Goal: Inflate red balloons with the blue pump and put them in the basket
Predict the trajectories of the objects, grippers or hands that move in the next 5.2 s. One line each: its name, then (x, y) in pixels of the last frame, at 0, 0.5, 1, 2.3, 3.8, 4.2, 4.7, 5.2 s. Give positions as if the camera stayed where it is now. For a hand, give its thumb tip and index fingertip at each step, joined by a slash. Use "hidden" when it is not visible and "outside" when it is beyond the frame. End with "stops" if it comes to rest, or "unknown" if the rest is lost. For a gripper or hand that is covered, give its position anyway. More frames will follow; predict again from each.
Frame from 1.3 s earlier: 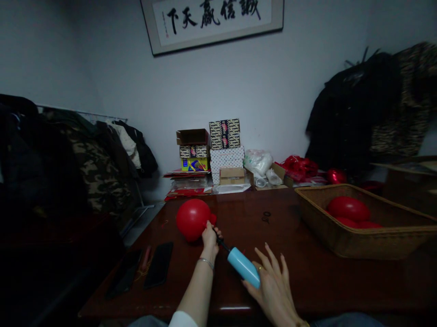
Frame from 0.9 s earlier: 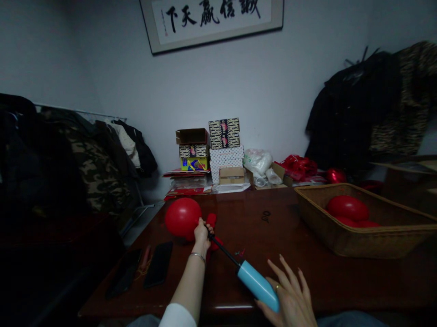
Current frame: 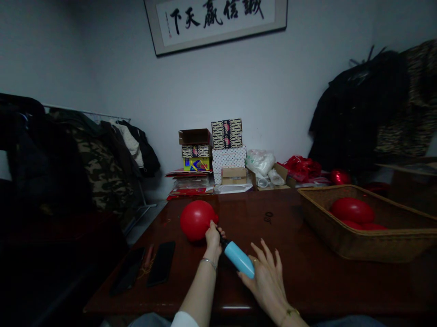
red balloon: (197, 221) (189, 218) (197, 216) (193, 217) (192, 217) (198, 213) (192, 213) (194, 217)
blue hand pump: (239, 259) (262, 283) (242, 259) (254, 272) (245, 260) (238, 252) (255, 271) (256, 274)
right hand: (245, 272)/(248, 258) (268, 299)/(269, 280) (249, 271)/(251, 259) (261, 288)/(262, 272) (251, 272)/(252, 259) (242, 263)/(246, 251) (261, 287)/(262, 269) (263, 288)/(264, 272)

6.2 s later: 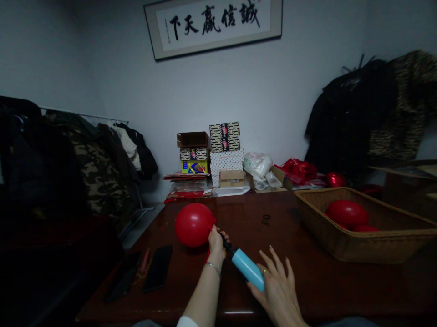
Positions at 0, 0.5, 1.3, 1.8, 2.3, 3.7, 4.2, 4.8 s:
red balloon: (194, 225) (197, 224) (191, 218) (192, 223) (198, 216) (197, 222) (194, 215) (201, 218)
blue hand pump: (247, 268) (251, 268) (259, 277) (259, 276) (241, 259) (246, 262) (266, 280) (243, 258)
left hand: (217, 225)/(218, 230) (217, 222)/(221, 229) (209, 219)/(212, 224) (210, 220)/(214, 226) (215, 222)/(219, 229) (216, 221)/(219, 227) (213, 218)/(216, 224) (218, 223)/(220, 228)
right hand: (254, 282)/(256, 266) (257, 279)/(259, 264) (267, 292)/(268, 273) (267, 291)/(268, 275) (248, 270)/(250, 258) (252, 275)/(254, 261) (271, 295)/(273, 278) (248, 270)/(251, 258)

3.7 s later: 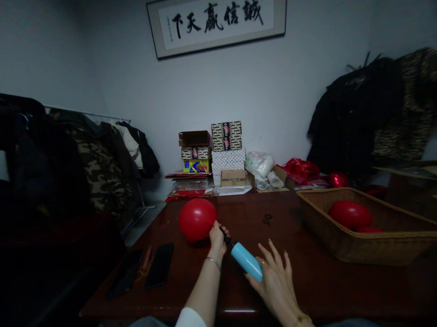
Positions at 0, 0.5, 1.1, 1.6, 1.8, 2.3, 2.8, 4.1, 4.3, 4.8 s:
red balloon: (198, 221) (195, 213) (202, 217) (192, 213) (192, 218) (200, 216) (199, 221) (207, 220) (212, 220) (222, 221)
blue hand pump: (247, 261) (266, 279) (244, 257) (267, 281) (266, 279) (245, 257) (247, 261) (293, 253) (297, 253) (299, 255)
left hand: (217, 220)/(219, 226) (214, 217)/(216, 223) (218, 222)/(220, 227) (210, 216)/(213, 222) (211, 217)/(213, 223) (218, 222)/(220, 229) (220, 224)/(222, 230) (223, 227)/(225, 235) (226, 231)/(227, 240) (229, 237)/(228, 249)
right hand: (253, 274)/(255, 260) (271, 295)/(273, 278) (249, 269)/(252, 257) (273, 296)/(274, 277) (271, 294)/(273, 277) (251, 269)/(253, 257) (253, 273)/(254, 260) (296, 263)/(304, 256) (298, 260)/(307, 256) (285, 252)/(295, 237)

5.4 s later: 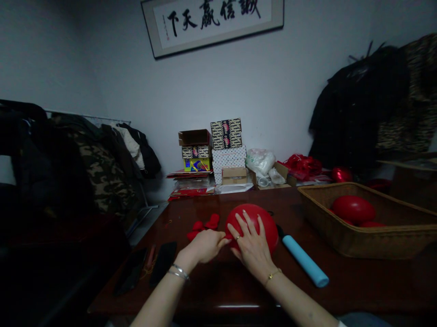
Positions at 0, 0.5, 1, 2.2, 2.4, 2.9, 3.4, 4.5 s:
red balloon: (253, 231) (237, 247) (231, 239) (226, 262) (225, 266) stops
left hand: (230, 240)/(224, 248) (228, 239)/(236, 233) (225, 243)/(230, 236) (220, 255)/(225, 248) (223, 251)/(229, 244) (220, 247)/(224, 242) (219, 248)/(223, 243) (229, 249)/(234, 240)
right hand: (231, 249)/(229, 225) (231, 253)/(235, 218) (239, 249)/(234, 230) (223, 275)/(228, 235) (228, 279)/(226, 235) (255, 254)/(252, 245) (258, 277)/(254, 275) (238, 242)/(234, 244)

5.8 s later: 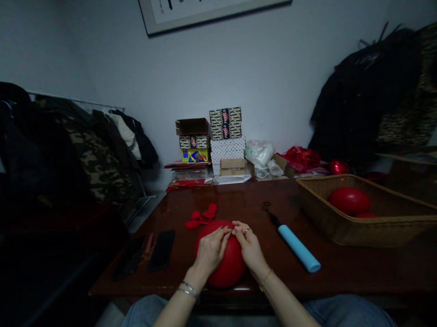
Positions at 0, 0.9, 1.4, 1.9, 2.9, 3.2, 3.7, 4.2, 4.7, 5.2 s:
right hand: (237, 229)/(232, 230) (236, 237)/(235, 231) (238, 233)/(233, 231) (235, 235)/(231, 234) (238, 228)/(236, 217) (232, 230)/(240, 211) (223, 240)/(222, 222) (222, 235)/(220, 236) (224, 237)/(222, 245) (222, 240)/(223, 247)

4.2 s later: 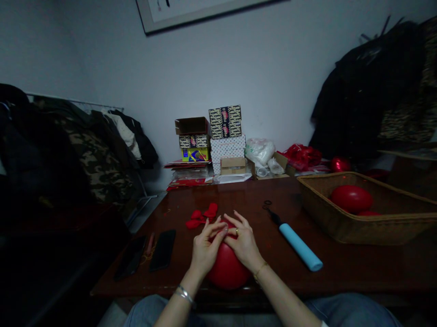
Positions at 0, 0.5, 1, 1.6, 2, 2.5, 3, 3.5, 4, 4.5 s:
red balloon: (227, 256) (226, 257) (226, 258) (228, 257) (226, 258) (226, 259) (225, 259) (227, 257) (225, 262) (224, 267)
left hand: (223, 233)/(225, 227) (221, 234)/(227, 231) (219, 237)/(228, 235) (217, 234)/(226, 232) (218, 237)/(227, 235) (221, 239)/(229, 237) (220, 239)/(226, 239) (214, 246)/(222, 247) (219, 236)/(213, 242) (216, 240)/(218, 251)
right hand: (223, 235)/(221, 236) (225, 237)/(222, 245) (223, 240)/(223, 247) (226, 238)/(223, 244) (226, 240)/(223, 246) (225, 241)/(225, 249) (224, 242)/(223, 247) (227, 240)/(223, 241) (226, 238)/(223, 239) (229, 233)/(229, 244)

